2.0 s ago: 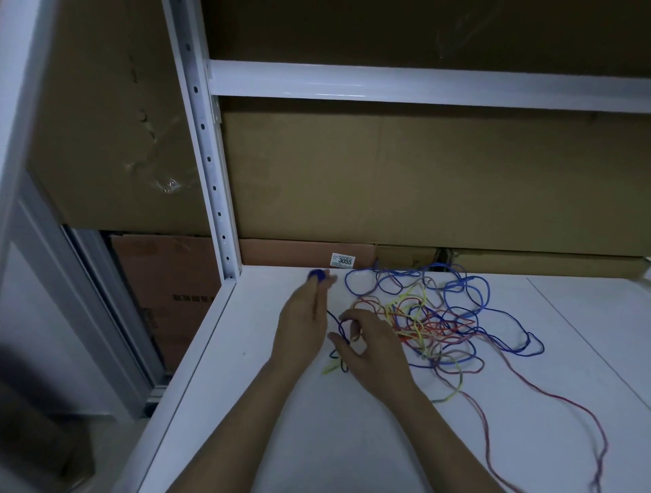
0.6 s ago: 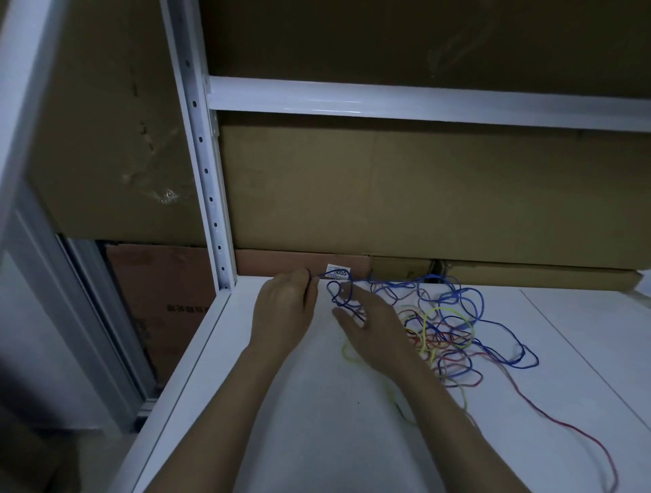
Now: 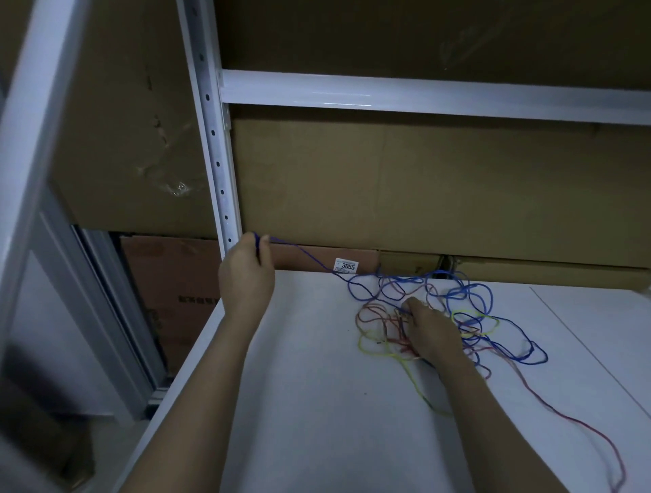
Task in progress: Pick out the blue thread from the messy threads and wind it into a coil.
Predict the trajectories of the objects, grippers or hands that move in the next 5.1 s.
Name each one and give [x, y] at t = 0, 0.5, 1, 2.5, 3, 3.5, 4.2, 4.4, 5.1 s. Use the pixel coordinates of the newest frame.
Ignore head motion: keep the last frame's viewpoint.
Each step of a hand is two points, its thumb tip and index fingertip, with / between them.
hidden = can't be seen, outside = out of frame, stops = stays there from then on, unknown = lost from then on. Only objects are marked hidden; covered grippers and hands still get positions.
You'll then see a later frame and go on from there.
dark blue thread: [280, 244] [314, 255] [312, 296] [325, 274] [360, 269] [352, 248] [386, 275] [383, 255] [415, 281]
tangle of colored threads: [437, 320] [448, 322] [448, 322] [449, 324] [463, 322] stops
left hand: [260, 234]/[257, 256] [301, 255]/[296, 273] [310, 271]/[304, 306] [314, 249]/[330, 262] [353, 268]/[360, 288] [348, 237]/[369, 236] [379, 259]/[389, 287] [374, 235]/[400, 250] [409, 275]/[411, 297]
right hand: [410, 314]/[405, 303] [319, 294]/[325, 270] [389, 265]/[389, 264] [377, 300]/[374, 303] [386, 285]/[381, 297] [365, 265]/[353, 274] [400, 252]/[397, 262] [386, 256]/[377, 277] [428, 261]/[421, 270]

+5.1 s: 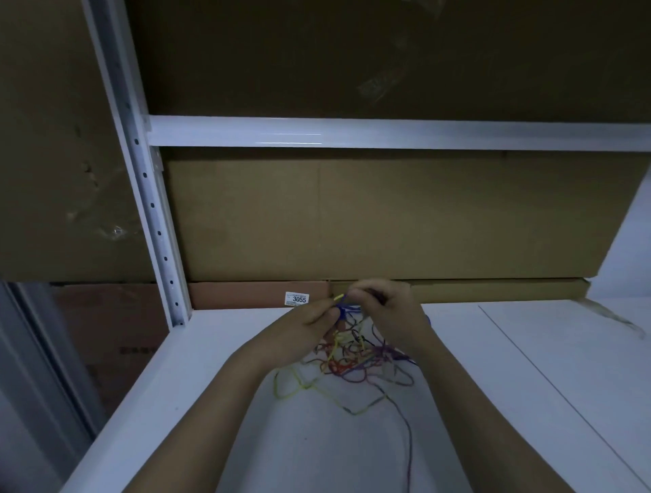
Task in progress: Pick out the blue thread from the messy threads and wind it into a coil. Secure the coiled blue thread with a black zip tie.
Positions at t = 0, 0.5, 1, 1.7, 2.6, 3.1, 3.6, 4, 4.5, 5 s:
dark blue thread: [343, 310] [307, 245] [315, 252] [306, 300] [389, 449] outside outside outside outside outside
tangle of colored threads: [358, 356] [360, 351] [359, 353] [362, 337] stops
left hand: [336, 304]/[341, 327] [292, 223]/[314, 236] [319, 253]/[332, 260] [294, 284]/[322, 293] [388, 407]/[422, 461] [649, 455]/outside outside outside outside outside
right hand: [353, 288]/[347, 298] [360, 332]/[353, 352] [346, 345]/[347, 340] [333, 333]/[317, 325] [385, 450]/[404, 414] outside outside outside outside outside

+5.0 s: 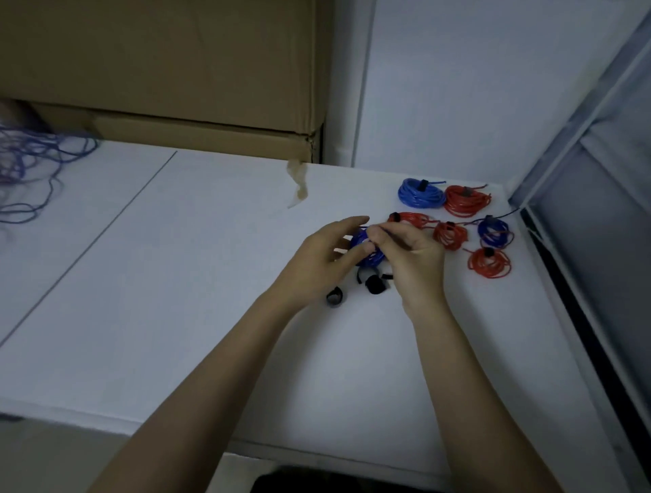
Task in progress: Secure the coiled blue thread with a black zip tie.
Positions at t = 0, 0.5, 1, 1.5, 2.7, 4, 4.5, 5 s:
dark blue thread: [365, 249] [374, 237] [370, 216] [387, 227] [422, 228] [412, 225] [408, 225] [403, 231]
black strap tie with gray lining: [367, 275] [367, 275] [367, 275] [367, 275] [367, 275] [375, 229] [385, 232] [382, 235]
black strap tie: [397, 267] [397, 267] [397, 267] [397, 267] [399, 246] [389, 233] stops
left hand: [370, 241]/[372, 219] [370, 224]/[376, 229] [371, 199]/[390, 198] [385, 211]/[395, 201] [385, 232]/[384, 232] [378, 228]/[385, 224] [384, 233]/[398, 225] [384, 233]/[400, 223]
right hand: [371, 227]/[374, 223] [382, 218]/[380, 215] [378, 210]/[378, 190] [395, 214]/[395, 204] [433, 216]/[437, 206] [428, 214]/[431, 206] [423, 214]/[423, 205] [418, 217]/[415, 209]

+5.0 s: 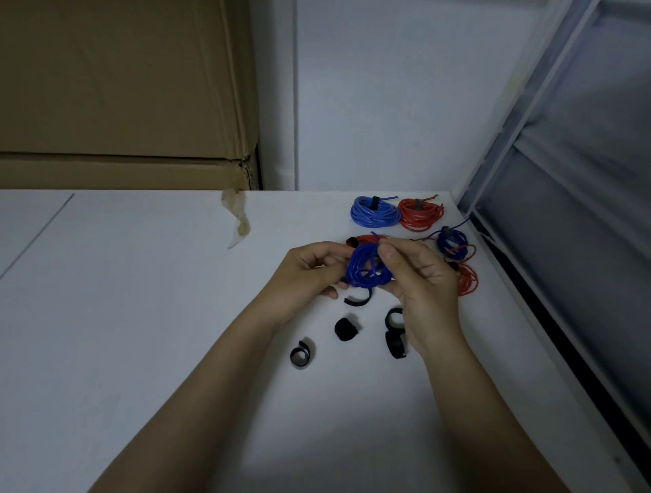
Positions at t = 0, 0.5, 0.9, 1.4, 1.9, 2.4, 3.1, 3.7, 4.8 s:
dark blue thread: [368, 266] [376, 261] [377, 261] [358, 275] [365, 273] [368, 270] [359, 284] [353, 285] [340, 275]
black strap tie with gray lining: [345, 272] [359, 271] [363, 268] [351, 274] [345, 281] [344, 281] [345, 285] [341, 288] [329, 278]
left hand: [346, 268]/[363, 256] [354, 281]/[373, 261] [347, 265]/[362, 256] [343, 270]/[358, 264] [340, 271]/[361, 268] [345, 270]/[362, 257] [347, 274]/[359, 272] [350, 276]/[357, 268] [339, 261]/[347, 259]
right hand: [384, 250]/[379, 241] [394, 247]/[388, 239] [389, 244]/[388, 238] [368, 258]/[366, 248] [371, 254]/[375, 243] [376, 254]/[381, 240] [362, 263]/[361, 251] [363, 264]/[356, 255] [357, 274]/[350, 262]

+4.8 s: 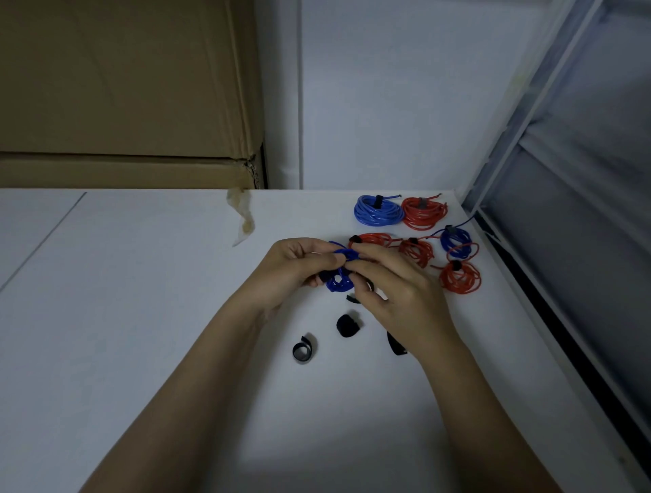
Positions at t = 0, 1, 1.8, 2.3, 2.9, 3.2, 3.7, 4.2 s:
dark blue thread: [342, 271] [343, 278] [354, 276] [351, 279] [371, 260] [377, 260] [373, 263] [370, 264]
black strap tie with gray lining: [331, 274] [353, 268] [357, 264] [344, 267] [386, 237] [397, 237] [397, 241] [379, 253]
left hand: [341, 258]/[349, 256] [345, 259]/[354, 261] [350, 284]/[361, 243] [351, 273]/[350, 220] [383, 260]/[371, 229] [382, 259]/[386, 234] [368, 254]/[380, 225] [369, 252]/[383, 239]
right hand: [359, 271]/[352, 259] [356, 274]/[356, 269] [366, 259]/[361, 258] [363, 260]/[354, 258] [385, 244]/[389, 234] [394, 242]/[398, 233] [395, 246]/[396, 238] [394, 251]/[383, 234]

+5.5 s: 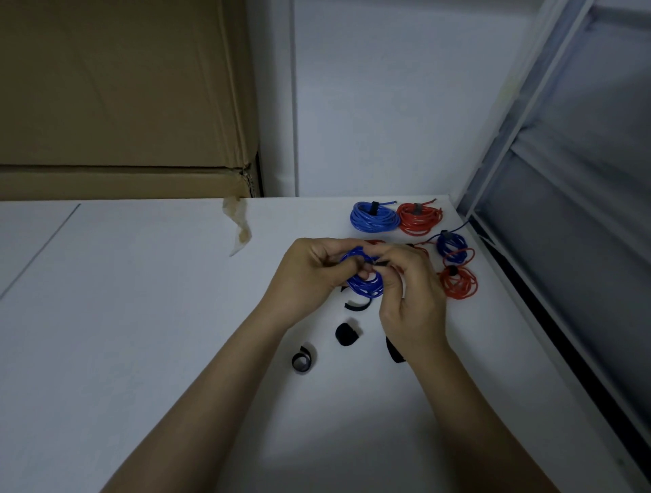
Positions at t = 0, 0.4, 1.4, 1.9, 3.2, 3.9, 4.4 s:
dark blue thread: [363, 272] [363, 272] [376, 292] [379, 285] [369, 276] [462, 330] [462, 323]
black strap tie with gray lining: [376, 262] [375, 263] [387, 253] [391, 251] [382, 261] [462, 315] [459, 316]
left hand: [357, 261]/[375, 246] [360, 257]/[375, 247] [371, 272]/[383, 274] [375, 266]/[363, 244] [379, 268]/[385, 254] [407, 265]/[406, 273] [386, 272]/[385, 274]
right hand: [388, 260]/[375, 247] [387, 259]/[374, 249] [383, 250]/[386, 253] [386, 251]/[392, 249] [381, 265]/[385, 260] [472, 316]/[465, 315] [440, 322]/[454, 303]

